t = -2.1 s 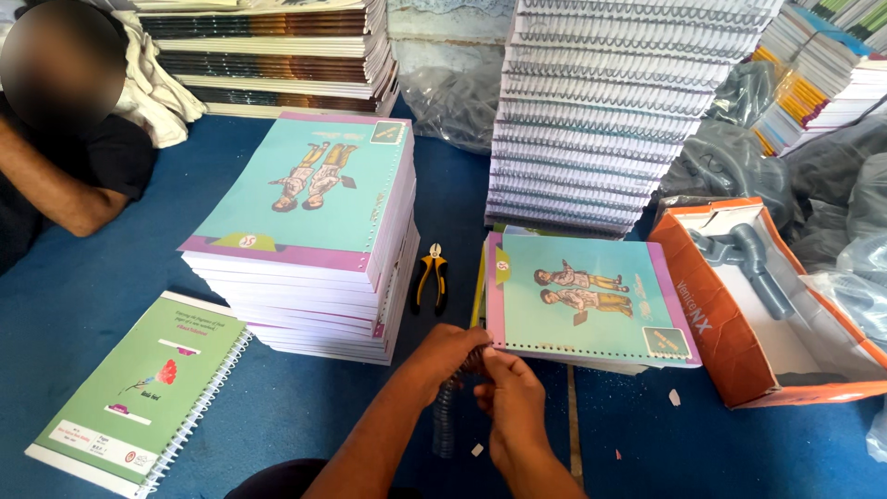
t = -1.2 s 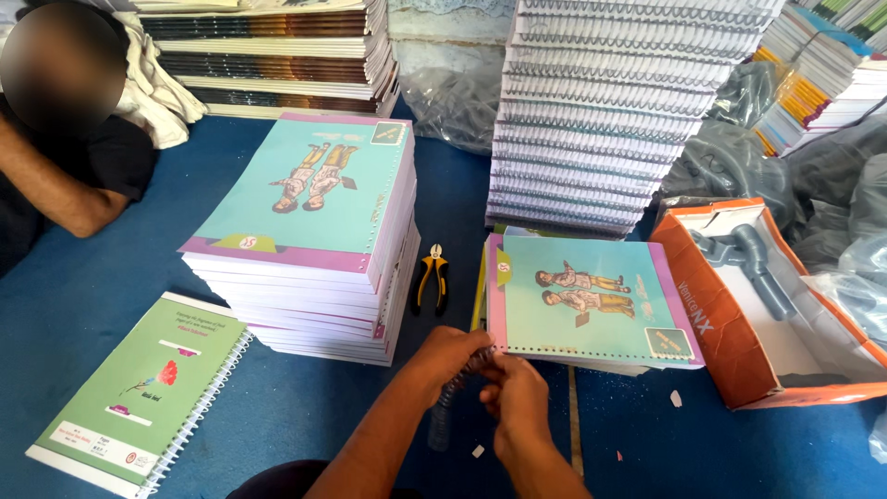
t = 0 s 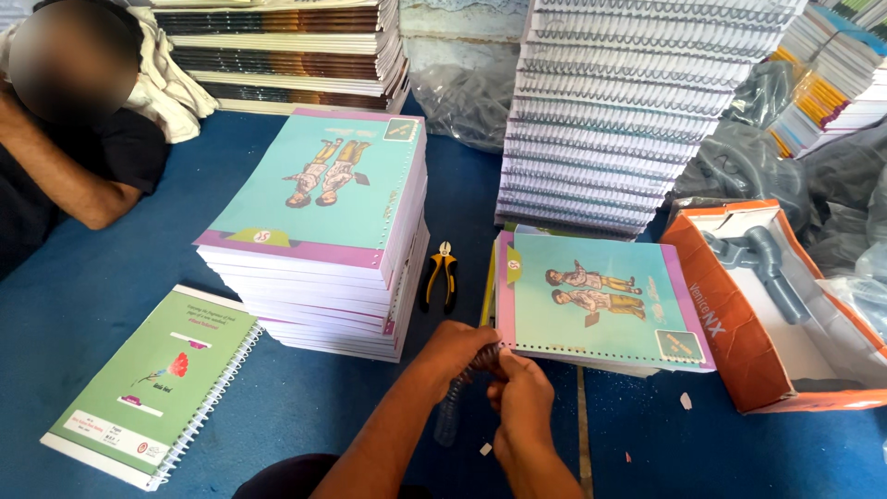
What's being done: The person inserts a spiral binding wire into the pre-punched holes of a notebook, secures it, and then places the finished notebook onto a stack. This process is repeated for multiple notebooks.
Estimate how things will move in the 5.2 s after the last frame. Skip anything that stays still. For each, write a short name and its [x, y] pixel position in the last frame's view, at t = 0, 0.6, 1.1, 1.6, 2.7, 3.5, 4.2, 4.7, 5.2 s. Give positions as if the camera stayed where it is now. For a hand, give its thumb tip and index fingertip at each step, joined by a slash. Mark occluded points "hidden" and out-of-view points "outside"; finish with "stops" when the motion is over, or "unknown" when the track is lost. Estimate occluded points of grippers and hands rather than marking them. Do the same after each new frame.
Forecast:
teal and purple punched notebook: [600, 298] [598, 296] [598, 297] [600, 297] [600, 295] [600, 298] [602, 299] [608, 295] [619, 263]
dark spiral binding coil: [456, 387] [452, 390] [456, 384] [465, 385] [462, 387] [469, 396] [497, 402] stops
left hand: [496, 332]/[495, 353] [496, 332]/[495, 354] [496, 332]/[496, 347] [498, 329]/[500, 343] [498, 332]/[500, 342] [502, 332]/[503, 343] [507, 326]/[505, 325] [526, 280]/[527, 294] [529, 274]/[534, 261]
right hand: [506, 352]/[495, 358] [498, 351]/[489, 355] [501, 368]/[495, 358] [508, 368]/[502, 359] [505, 364]/[500, 364] [653, 324]/[650, 326] [688, 305]/[682, 312] [685, 300]/[678, 314] [699, 284]/[696, 269]

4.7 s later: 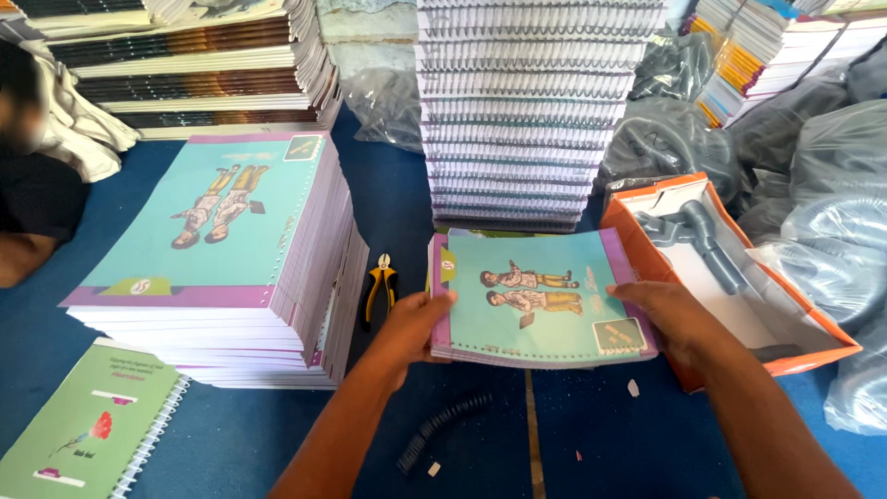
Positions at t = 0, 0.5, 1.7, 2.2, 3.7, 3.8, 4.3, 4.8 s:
teal and purple punched notebook: [538, 295] [539, 264] [536, 258] [537, 257] [539, 295] [541, 299] [534, 305] [531, 307]
left hand: [448, 292]/[456, 305] [447, 286]/[454, 271] [440, 271]/[433, 251] [444, 271]/[435, 253] [456, 293]/[454, 282] [460, 300]/[457, 290] [463, 307]/[447, 294] [451, 313]/[426, 303]
right hand: [615, 291]/[614, 305] [620, 276]/[620, 259] [623, 264]/[633, 245] [617, 264]/[623, 246] [615, 282]/[612, 282] [613, 285]/[611, 284] [605, 293]/[628, 259] [607, 297]/[609, 285]

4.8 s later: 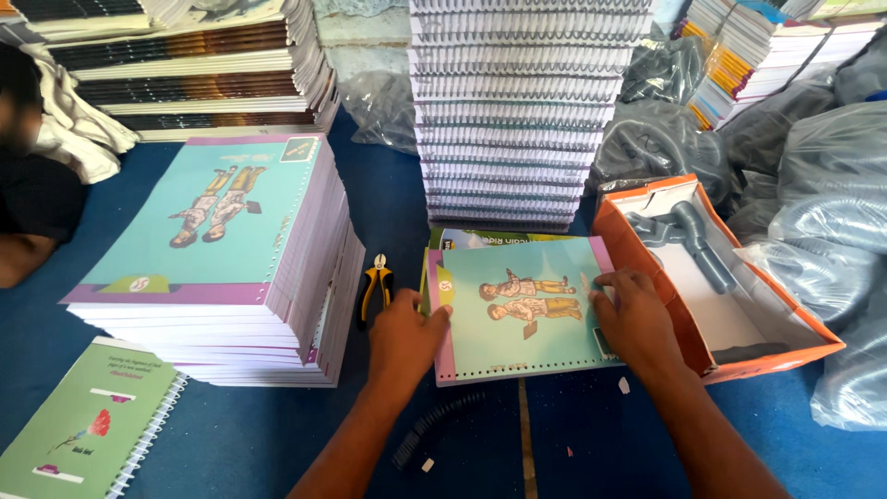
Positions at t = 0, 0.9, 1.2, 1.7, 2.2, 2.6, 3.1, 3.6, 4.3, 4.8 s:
dark spiral binding coil: [428, 420] [427, 419] [435, 428] [396, 421] [386, 422] [389, 427] [388, 413] stops
left hand: [444, 311]/[420, 301] [433, 420]/[403, 404] [447, 442]/[427, 417] [397, 441]/[378, 409] [392, 448]/[397, 405] [406, 414]/[419, 410] [424, 367]/[429, 384] [423, 368]/[425, 387] [420, 371]/[425, 385] [416, 367]/[431, 377]
right hand: [598, 296]/[600, 284] [604, 305]/[614, 278] [596, 329]/[599, 302] [505, 385]/[506, 380] [442, 420]/[436, 416] [449, 403]/[437, 405] [446, 394]/[434, 400] [450, 391]/[440, 403] [447, 392]/[437, 406] [442, 387]/[432, 404]

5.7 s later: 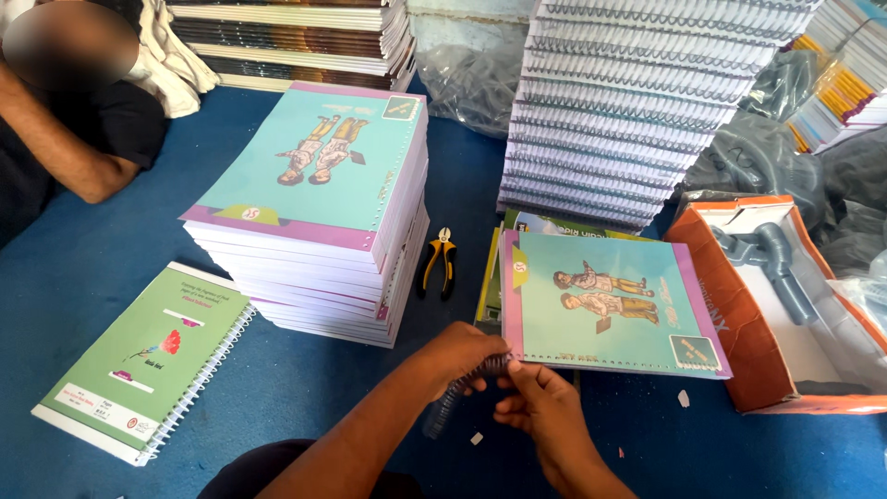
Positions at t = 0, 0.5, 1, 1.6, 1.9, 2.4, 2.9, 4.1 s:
dark spiral binding coil: [460, 381] [459, 382] [463, 383] [466, 384] [473, 397] [508, 405] stops
left hand: [507, 341]/[500, 364] [506, 340]/[499, 363] [507, 340]/[502, 363] [504, 340]/[505, 358] [508, 344]/[505, 358] [508, 362]/[505, 359] [502, 366]/[494, 358] [510, 329]/[500, 344]
right hand: [515, 364]/[505, 381] [516, 364]/[507, 381] [520, 359]/[505, 375] [516, 367]/[503, 376] [514, 394]/[507, 396] [526, 408]/[555, 398] [547, 377]/[562, 373] [534, 365]/[525, 374]

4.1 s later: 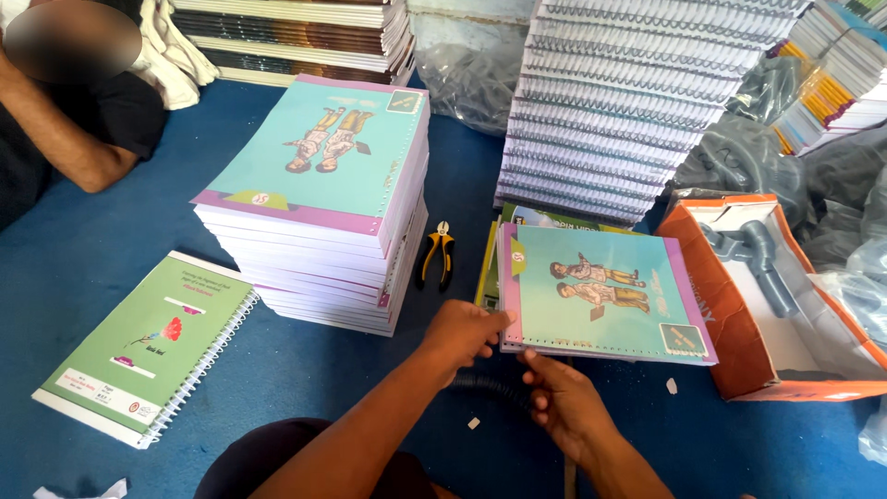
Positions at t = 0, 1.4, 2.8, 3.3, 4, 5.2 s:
teal and purple punched notebook: [603, 291] [600, 293] [616, 232] [612, 249] stops
left hand: [509, 318]/[498, 332] [511, 312]/[500, 317] [514, 250]/[518, 230] [527, 250]/[505, 207] [536, 236]/[517, 212] [533, 244]/[518, 214]
right hand: [531, 352]/[522, 362] [702, 306]/[714, 305] [688, 276]/[684, 258] [709, 269]/[701, 243] [710, 265]/[699, 245] [696, 261]/[703, 238]

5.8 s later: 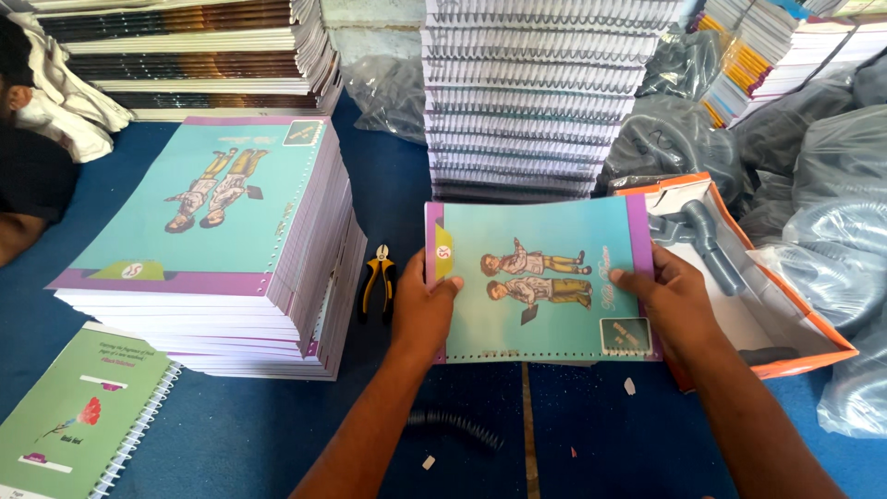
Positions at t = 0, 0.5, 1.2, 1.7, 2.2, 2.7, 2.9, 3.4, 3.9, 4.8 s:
teal and purple punched notebook: [541, 280] [538, 293] [536, 298] [539, 297] [536, 296] [534, 295] [534, 296] [533, 296] [533, 298] [535, 308]
dark spiral binding coil: [455, 420] [455, 420] [455, 420] [455, 420] [455, 420] [455, 420] [455, 420] [455, 420] [455, 420] [450, 451]
left hand: [459, 279]/[445, 248] [465, 290]/[452, 272] [467, 300]/[432, 264] [479, 298]/[466, 282] [468, 368]/[462, 364] [440, 345]/[428, 334] [443, 348]/[431, 330] [444, 349]/[431, 336] [493, 396]/[498, 383] [461, 464]/[453, 435]
right hand: [615, 277]/[616, 250] [605, 281]/[612, 263] [603, 292]/[603, 272] [622, 272]/[627, 256] [627, 308]/[642, 292] [618, 317]/[634, 322] [616, 320]/[634, 332] [614, 319]/[632, 333] [628, 302]/[651, 274] [537, 379]/[538, 364]

